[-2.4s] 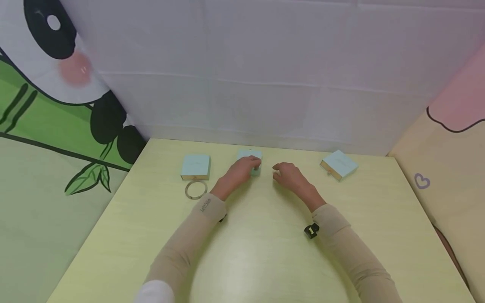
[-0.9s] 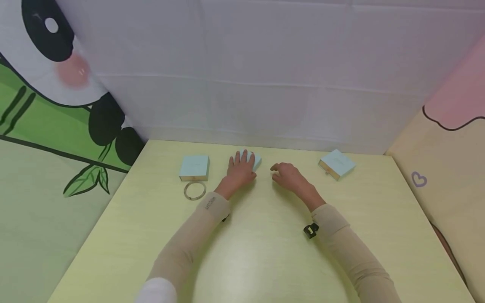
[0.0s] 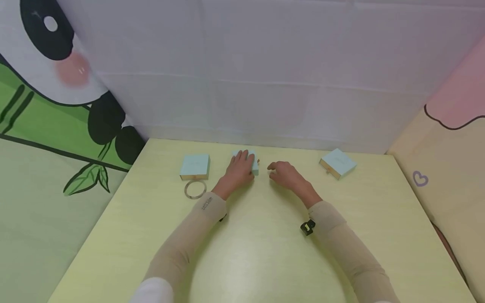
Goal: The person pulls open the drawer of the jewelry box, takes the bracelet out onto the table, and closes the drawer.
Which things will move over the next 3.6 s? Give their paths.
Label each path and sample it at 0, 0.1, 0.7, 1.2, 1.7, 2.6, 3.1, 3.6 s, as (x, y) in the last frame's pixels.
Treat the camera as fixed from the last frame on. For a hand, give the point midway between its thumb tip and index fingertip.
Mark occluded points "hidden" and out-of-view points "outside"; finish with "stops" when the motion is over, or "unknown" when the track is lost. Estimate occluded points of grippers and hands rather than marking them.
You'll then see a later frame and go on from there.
right hand: (263, 171) (262, 170) (253, 164) (251, 161) (254, 163) (270, 161) (255, 159) (252, 166)

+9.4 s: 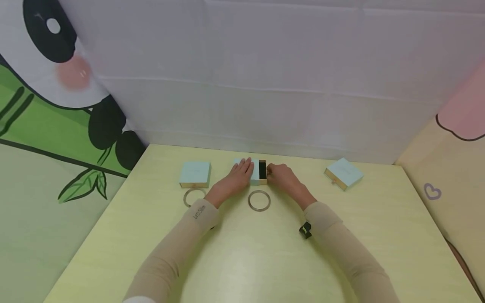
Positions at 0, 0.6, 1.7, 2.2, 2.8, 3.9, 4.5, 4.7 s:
silver bangle bracelet: (259, 200) (259, 200) (259, 200) (259, 200) (259, 200) (252, 191) (247, 192) (251, 192)
left hand: (244, 169) (245, 170) (253, 173) (251, 172) (258, 178) (251, 175) stops
right hand: (259, 174) (255, 174) (261, 172) (272, 177) (278, 179) stops

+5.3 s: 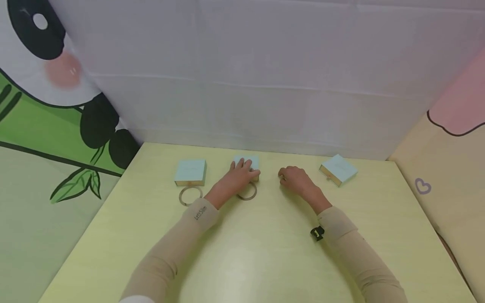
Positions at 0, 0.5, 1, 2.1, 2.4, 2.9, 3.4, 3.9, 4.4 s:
light blue jewelry box with drawer: (338, 170) (338, 170) (338, 170) (338, 170) (338, 170) (338, 170) (341, 172) (341, 173) (331, 182)
left hand: (245, 176) (242, 175) (247, 175) (300, 194) (311, 196) (325, 188) (334, 180) (332, 183) (322, 184)
right hand: (274, 177) (274, 180) (282, 181) (331, 180) (342, 182) (351, 187) (350, 189) (350, 191) (347, 192)

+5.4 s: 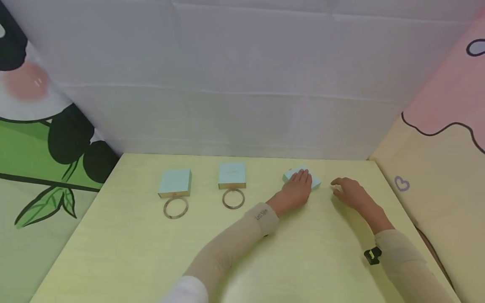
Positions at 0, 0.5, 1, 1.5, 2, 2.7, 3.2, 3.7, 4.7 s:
light blue jewelry box with drawer: (302, 178) (297, 179) (296, 178) (294, 176) (294, 175) (290, 173) stops
left hand: (302, 182) (297, 181) (292, 181) (299, 181) (297, 181) (290, 179) (291, 178) (289, 174) (289, 173)
right hand: (325, 187) (324, 189) (323, 190) (321, 190) (320, 190) (320, 190) (306, 176) (296, 171) (308, 173)

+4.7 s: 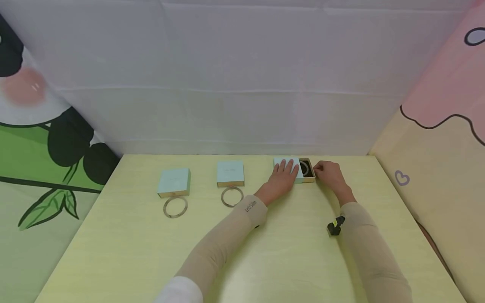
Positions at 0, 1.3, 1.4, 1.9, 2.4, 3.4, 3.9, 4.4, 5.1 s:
silver bangle bracelet: (304, 168) hidden hidden hidden (312, 163) (298, 195) stops
right hand: (307, 169) (295, 166) (294, 166) (294, 167) (303, 164) (291, 191) (314, 166) (306, 166) (291, 167)

